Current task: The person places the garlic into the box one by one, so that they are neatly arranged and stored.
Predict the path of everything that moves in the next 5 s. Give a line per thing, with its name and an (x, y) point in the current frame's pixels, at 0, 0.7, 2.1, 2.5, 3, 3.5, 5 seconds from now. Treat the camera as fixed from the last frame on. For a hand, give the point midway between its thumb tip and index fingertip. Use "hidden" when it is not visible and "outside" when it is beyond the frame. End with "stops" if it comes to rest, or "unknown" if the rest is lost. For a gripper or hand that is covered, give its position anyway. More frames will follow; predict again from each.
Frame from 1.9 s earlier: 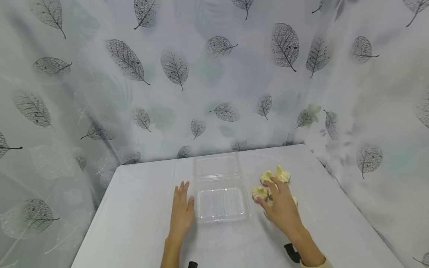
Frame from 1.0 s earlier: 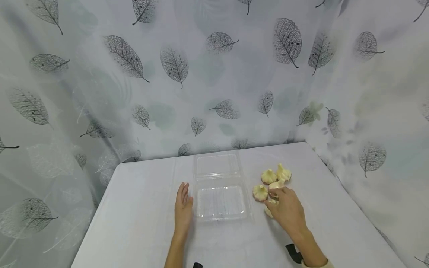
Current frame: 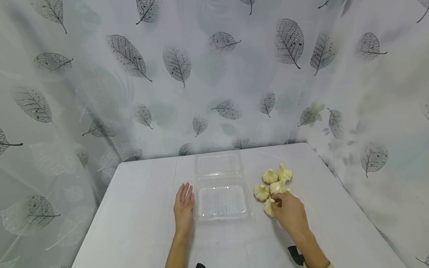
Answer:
garlic bulb: (269, 207) (269, 200) (257, 186) (253, 184) (248, 184) (242, 183) (235, 185)
right hand: (275, 201) (276, 195) (264, 182) (260, 181) (253, 179) (247, 178) (239, 181)

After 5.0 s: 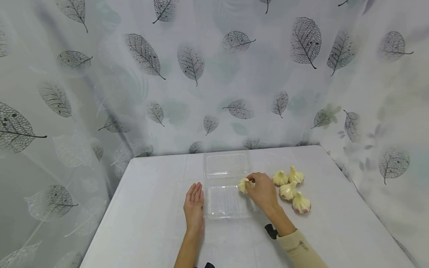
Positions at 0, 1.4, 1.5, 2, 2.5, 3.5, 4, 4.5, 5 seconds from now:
garlic bulb: (266, 197) (266, 197) (266, 197) (266, 197) (266, 197) (267, 195) (267, 191) (268, 186) (264, 185)
right hand: (249, 182) (250, 183) (251, 183) (259, 181) (268, 185) (271, 188) (273, 185) (275, 181) (271, 179)

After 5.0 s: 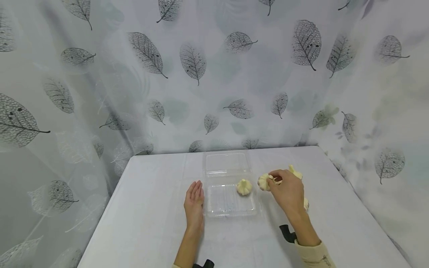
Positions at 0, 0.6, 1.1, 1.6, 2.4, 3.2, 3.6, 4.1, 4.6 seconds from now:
garlic bulb: (265, 182) (258, 182) (250, 182) (244, 181) (235, 183) (230, 183) (230, 184) (229, 185) (228, 188)
right hand: (271, 178) (263, 178) (255, 177) (248, 178) (239, 179) (235, 181) stops

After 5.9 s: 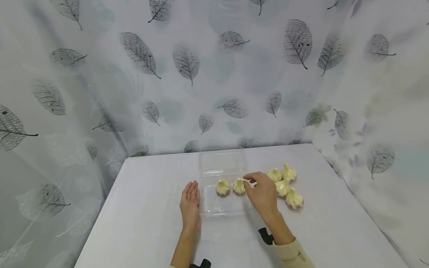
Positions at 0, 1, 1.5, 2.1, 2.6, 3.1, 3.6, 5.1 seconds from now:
garlic bulb: (294, 199) (294, 199) (294, 199) (294, 199) (289, 199) (291, 195) (288, 192) (264, 188)
right hand: (246, 180) (279, 183) (288, 187) (295, 188) (294, 189) (296, 187) (295, 184) (268, 179)

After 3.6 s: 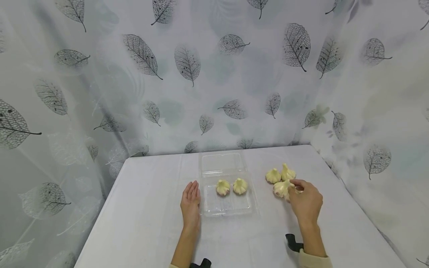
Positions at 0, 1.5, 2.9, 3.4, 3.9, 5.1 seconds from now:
garlic bulb: (288, 191) (265, 186) (236, 188) (228, 189) (220, 189) (208, 188)
right hand: (294, 184) (267, 178) (237, 182) (229, 182) (222, 184) (210, 181)

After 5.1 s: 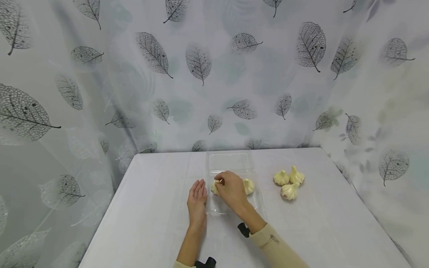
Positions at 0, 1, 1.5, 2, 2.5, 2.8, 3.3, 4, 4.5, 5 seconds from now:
right hand: (218, 181) (216, 182) (214, 180) (220, 178) (232, 175) (243, 173) (260, 175) (287, 180) (298, 182) (299, 183)

